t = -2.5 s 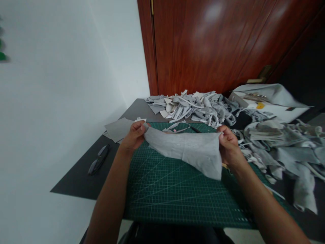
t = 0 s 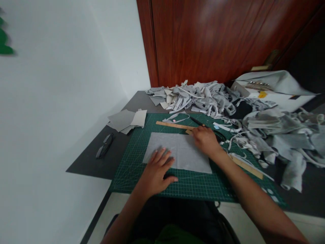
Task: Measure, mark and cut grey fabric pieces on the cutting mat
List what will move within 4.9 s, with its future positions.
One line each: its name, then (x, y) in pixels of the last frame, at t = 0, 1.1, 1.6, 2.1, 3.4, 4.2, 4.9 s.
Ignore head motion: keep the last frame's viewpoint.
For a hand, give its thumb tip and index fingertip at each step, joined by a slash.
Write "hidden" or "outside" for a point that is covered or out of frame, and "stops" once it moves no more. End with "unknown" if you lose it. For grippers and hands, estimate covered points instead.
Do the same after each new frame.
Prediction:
wide wooden ruler: (224, 155) (216, 149) (205, 140) (179, 164) stops
left hand: (175, 177)/(174, 159) (202, 211)/(187, 168) (201, 203)/(189, 168) (201, 201)/(180, 162) (183, 178)/(172, 156) (184, 180)/(180, 163) (190, 189)/(182, 170)
right hand: (193, 136)/(191, 134) (209, 148)/(211, 146) (196, 135)/(191, 132) (178, 154)/(173, 158) (250, 115)/(246, 111) (176, 154)/(170, 144) (180, 165)/(174, 153)

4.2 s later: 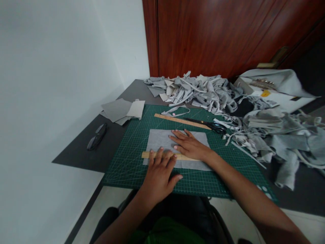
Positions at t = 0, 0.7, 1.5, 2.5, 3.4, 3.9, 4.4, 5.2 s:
wide wooden ruler: (179, 157) (179, 158) (178, 157) (180, 160) (179, 157) (180, 160) (182, 163) (179, 165)
left hand: (181, 176)/(178, 158) (187, 185)/(179, 166) (184, 177)/(172, 167) (187, 181)/(174, 156) (172, 159)/(177, 154) (171, 161)/(179, 160) (172, 162)/(179, 163) (186, 172)/(170, 148)
right hand: (174, 149)/(168, 138) (178, 160)/(172, 148) (178, 159)/(179, 158) unknown

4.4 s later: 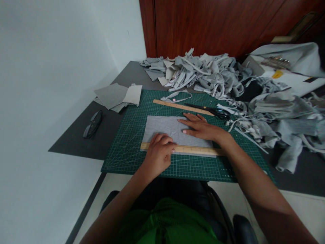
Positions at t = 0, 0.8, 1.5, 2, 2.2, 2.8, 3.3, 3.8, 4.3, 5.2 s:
narrow wooden ruler: (183, 108) (183, 108) (183, 108) (183, 108) (183, 108) (183, 108) (183, 109) (183, 109) (168, 117) (172, 127)
black tailor's scissors: (210, 110) (210, 110) (210, 110) (210, 110) (207, 109) (208, 108) (217, 108) stops
left hand: (172, 149)/(179, 149) (186, 158)/(170, 135) (171, 146)/(153, 126) (185, 159)/(183, 145) (184, 158)/(184, 145) (184, 158)/(182, 145) stops

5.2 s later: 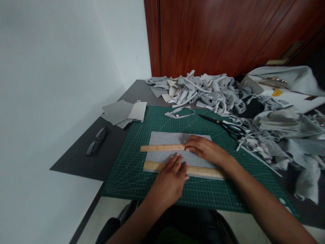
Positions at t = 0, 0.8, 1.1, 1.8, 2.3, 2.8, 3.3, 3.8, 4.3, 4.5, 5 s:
narrow wooden ruler: (178, 147) (181, 137) (182, 138) (186, 138) stops
left hand: (188, 178)/(188, 166) (189, 178)/(187, 166) (190, 179)/(188, 167) (188, 177)/(182, 168) (188, 178)/(184, 173) (187, 178)/(185, 171) (185, 177)/(184, 172) (185, 177)/(183, 174) (187, 177)/(182, 171) (188, 176)/(173, 153) (188, 180)/(167, 149)
right hand: (186, 149)/(182, 150) (190, 139)/(186, 139) (193, 140)/(189, 141) (199, 141)/(194, 139) (202, 141)/(200, 138) (203, 141)/(202, 139) (202, 142)/(201, 138) (202, 141)/(202, 138) (202, 142)/(201, 138) stops

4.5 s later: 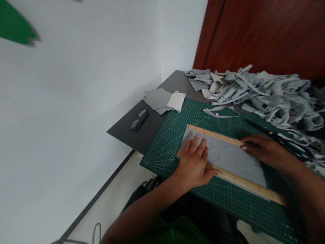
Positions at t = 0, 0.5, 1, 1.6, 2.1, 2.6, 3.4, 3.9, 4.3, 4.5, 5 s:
left hand: (224, 176)/(209, 149) (221, 179)/(202, 143) (221, 181)/(224, 168) (215, 177)/(220, 168) (216, 177)/(219, 168) (216, 178)/(219, 168) (217, 170)/(222, 166) (218, 169)/(221, 166) (219, 169)/(222, 165) (218, 169)/(222, 165) (221, 170)/(223, 165)
right hand: (242, 147)/(240, 143) (241, 146)/(241, 141) (223, 157)/(223, 159) stops

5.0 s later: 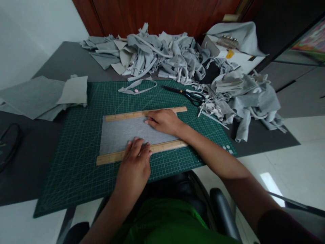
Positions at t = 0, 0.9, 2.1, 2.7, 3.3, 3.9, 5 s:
black tailor's scissors: (186, 94) (186, 94) (186, 94) (186, 94) (186, 94) (186, 95) (200, 92)
right hand: (146, 122)/(150, 122) (157, 117)/(164, 120) (185, 85)/(184, 90) (196, 96)/(195, 91) (189, 98)/(188, 94) (183, 101)/(189, 97) (198, 94)/(204, 94)

